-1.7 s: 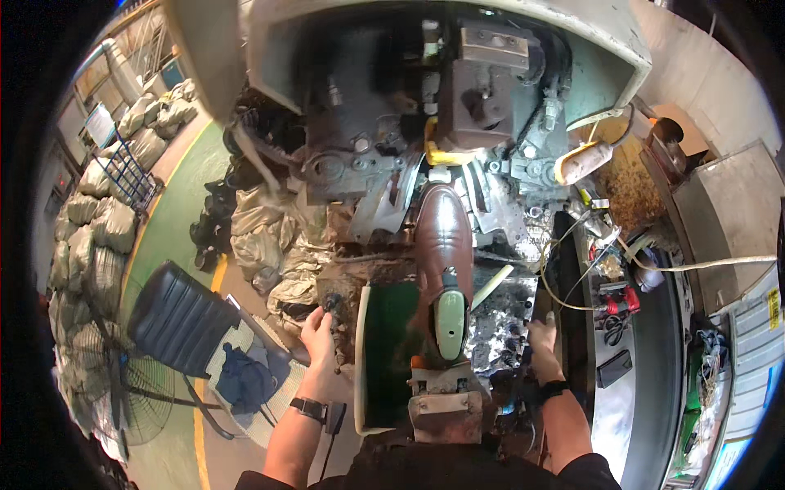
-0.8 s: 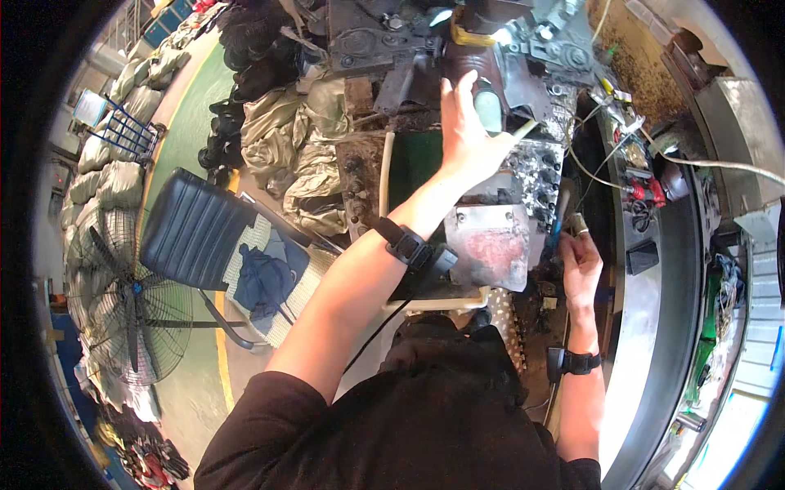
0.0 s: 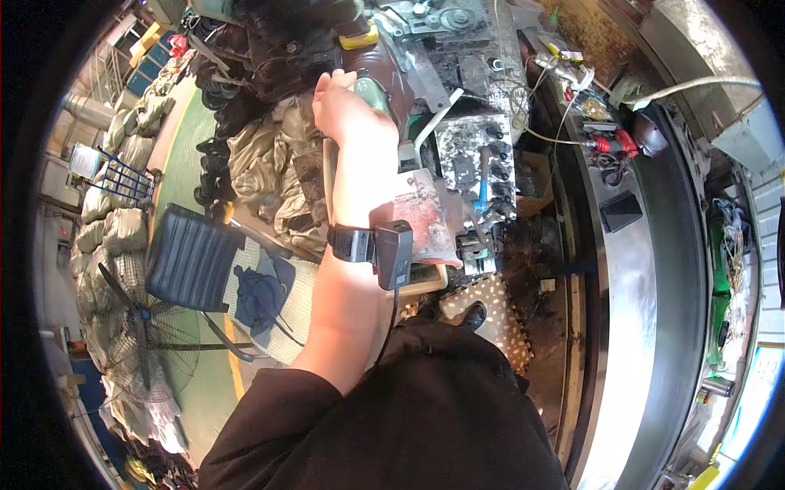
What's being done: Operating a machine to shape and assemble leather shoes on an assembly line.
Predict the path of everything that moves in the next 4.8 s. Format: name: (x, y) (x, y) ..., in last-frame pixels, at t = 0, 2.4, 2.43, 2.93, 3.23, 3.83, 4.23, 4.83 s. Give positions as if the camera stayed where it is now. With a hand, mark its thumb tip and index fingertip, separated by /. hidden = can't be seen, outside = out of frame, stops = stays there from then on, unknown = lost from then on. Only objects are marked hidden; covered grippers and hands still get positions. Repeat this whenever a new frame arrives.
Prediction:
brown leather shoe on green last: (378, 86) (378, 86) (378, 86) (375, 140) (484, 212) (629, 379) (675, 427) (675, 427)
left hand: (342, 78)/(317, 75) (284, 96)/(274, 93) (281, 98)/(272, 96) (307, 77)/(306, 74) (486, 152)/(477, 131) (598, 233)/(596, 241) (623, 212)/(629, 221) (660, 222)/(671, 230)
right hand: (519, 389)/(519, 393) (344, 164)/(381, 87) (342, 161)/(381, 85) (412, 173)/(455, 111) (485, 328)/(558, 297) (637, 407)/(632, 399) (626, 415)/(628, 412) (595, 378)/(603, 372)

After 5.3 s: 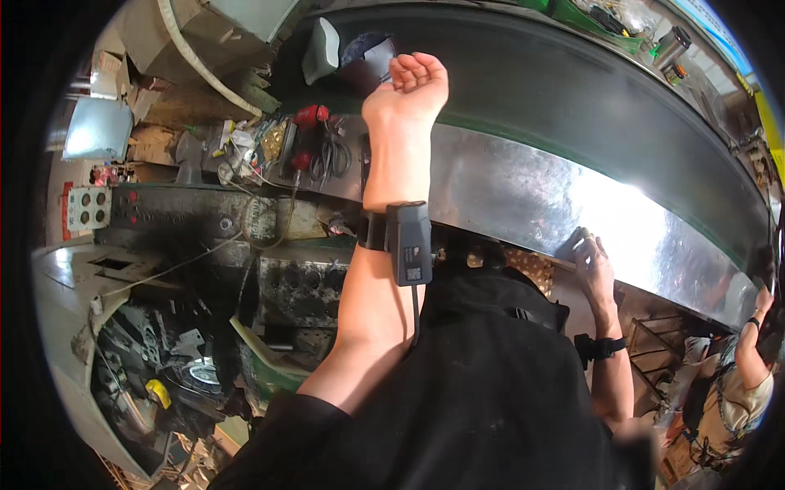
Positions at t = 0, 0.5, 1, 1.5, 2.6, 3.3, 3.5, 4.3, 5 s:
left hand: (387, 83)/(388, 66) (372, 67)/(372, 49) (416, 72)/(413, 65) (402, 82)/(403, 73) (407, 93)/(404, 85) (397, 97)/(400, 88) (397, 98)/(400, 88) (397, 100)/(398, 91) (395, 101)/(395, 94)
right hand: (582, 254)/(584, 230) (582, 252)/(588, 230) (640, 154)/(628, 142) (622, 158)/(613, 144) (596, 160)/(597, 144) (593, 156)/(593, 144) (595, 157)/(594, 143) (595, 156)/(593, 142) (590, 153)/(588, 138)

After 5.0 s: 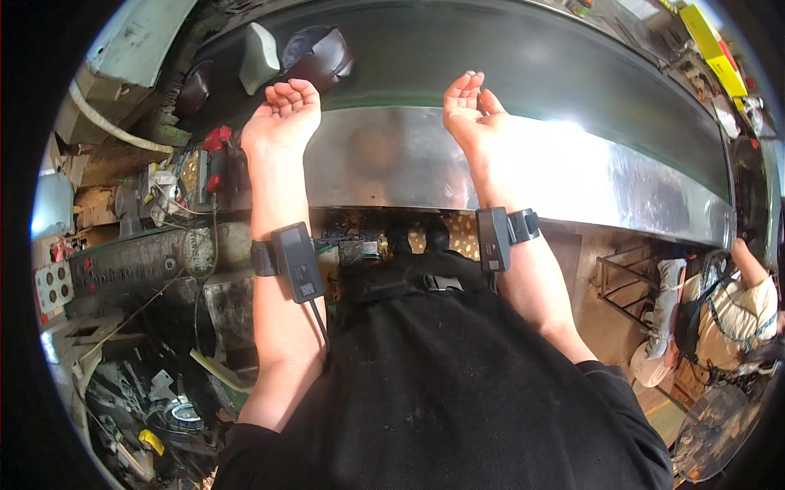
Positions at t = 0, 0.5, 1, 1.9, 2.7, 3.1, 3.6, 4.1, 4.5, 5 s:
brown leather shoe upper: (318, 56) (318, 56) (387, 96) (498, 141) (439, 151) (437, 172) (401, 179) (279, 330) (224, 415) (203, 396)
green plastic shoe last: (259, 58) (259, 58) (264, 51) (401, 127) (468, 216) (476, 231) (460, 245) (373, 351) (271, 418) (237, 397)
left hand: (272, 102)/(266, 95) (256, 202)/(272, 198) (287, 77)/(273, 78) (437, 196)/(458, 195) (413, 92)/(411, 106) (412, 119)/(401, 132) (376, 134)/(369, 140) (202, 314)/(206, 307) (218, 451)/(213, 436) (213, 431)/(208, 419)
right hand: (484, 95)/(477, 80) (364, 81)/(392, 84) (483, 127)/(490, 111) (563, 190)/(545, 182) (447, 235)/(515, 192) (468, 248)/(506, 196) (459, 264)/(465, 203) (286, 306)/(273, 289) (216, 412)/(216, 407) (198, 397)/(198, 391)

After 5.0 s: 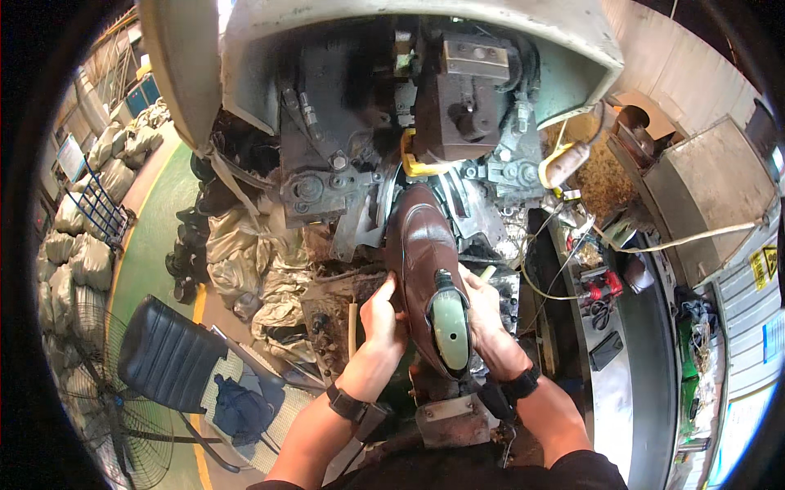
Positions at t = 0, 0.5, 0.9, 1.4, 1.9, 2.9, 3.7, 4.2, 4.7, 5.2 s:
left hand: (391, 273)/(410, 272) (394, 274)/(408, 267) (394, 272)/(410, 270) (391, 265)/(412, 264) (391, 277)/(406, 277) (391, 267)/(404, 273) (307, 334)/(298, 332) (458, 312)/(410, 264) (471, 316)/(425, 261) (461, 335)/(410, 290)
right hand: (454, 272)/(447, 265) (455, 269)/(451, 260) (454, 265)/(454, 257) (462, 264)/(454, 258) (457, 276)/(461, 265) (456, 262)/(455, 258) (515, 309)/(532, 298) (510, 302)/(512, 287) (488, 319)/(492, 304) (485, 314)/(487, 304)

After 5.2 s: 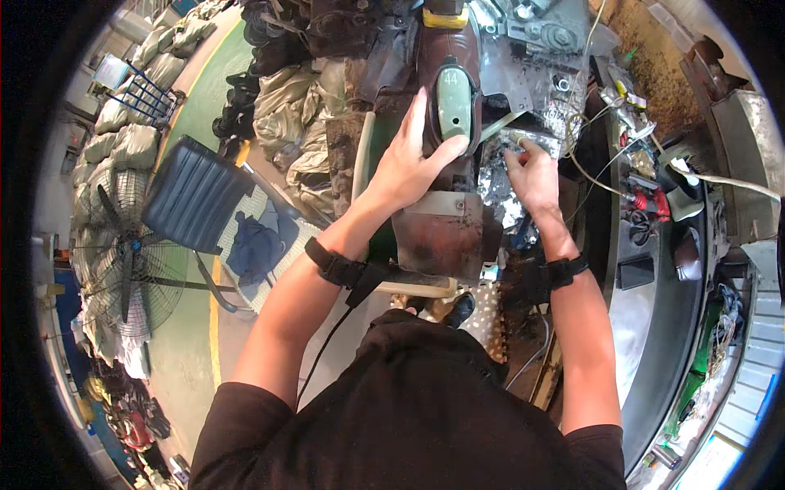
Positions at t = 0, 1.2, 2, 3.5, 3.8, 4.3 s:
brown leather shoe upper: (448, 61) (448, 61) (448, 61) (554, 286) (618, 357) outside
green plastic shoe last: (454, 104) (454, 104) (454, 104) (536, 397) (598, 414) outside
left hand: (468, 138)/(424, 88) (398, 255)/(399, 260) (401, 255)/(400, 264) (573, 258)/(577, 208) (622, 297)/(617, 296) (589, 310)/(586, 302)
right hand: (511, 154)/(517, 147) (515, 151)/(523, 141) (523, 152)/(526, 142) (508, 376)/(591, 373) (566, 408)/(612, 408) (572, 489)/(572, 488)

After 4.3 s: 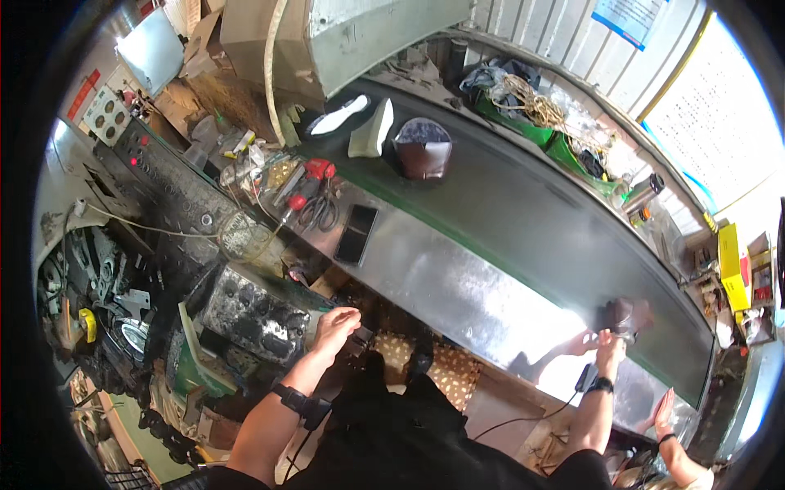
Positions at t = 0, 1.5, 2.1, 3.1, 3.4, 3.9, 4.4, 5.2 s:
brown leather shoe upper: (626, 318) (637, 303) (637, 303) hidden hidden hidden hidden hidden
green plastic shoe last: (623, 337) hidden (630, 314) hidden hidden hidden hidden hidden
brown leather shoe upper: (423, 148) (503, 312) (509, 311) (440, 326) (432, 318) (334, 303) (190, 338) (204, 329)
green plastic shoe last: (372, 131) (387, 162) (440, 271) (455, 379) (451, 379) (360, 406) (202, 410) (207, 392)
left hand: (351, 315)/(348, 310) (368, 190)/(380, 158) (456, 330)/(456, 330) (455, 286)/(427, 267) (433, 269)/(418, 267) (229, 306)/(222, 297) (132, 412)/(137, 395) (151, 385)/(156, 378)
right hand: (607, 326)/(606, 323) (523, 360)/(516, 348) (547, 350)/(545, 341) (444, 388)/(476, 354) (442, 391)/(471, 346) (300, 340)/(300, 301) (155, 376)/(153, 371) (159, 352)/(158, 342)

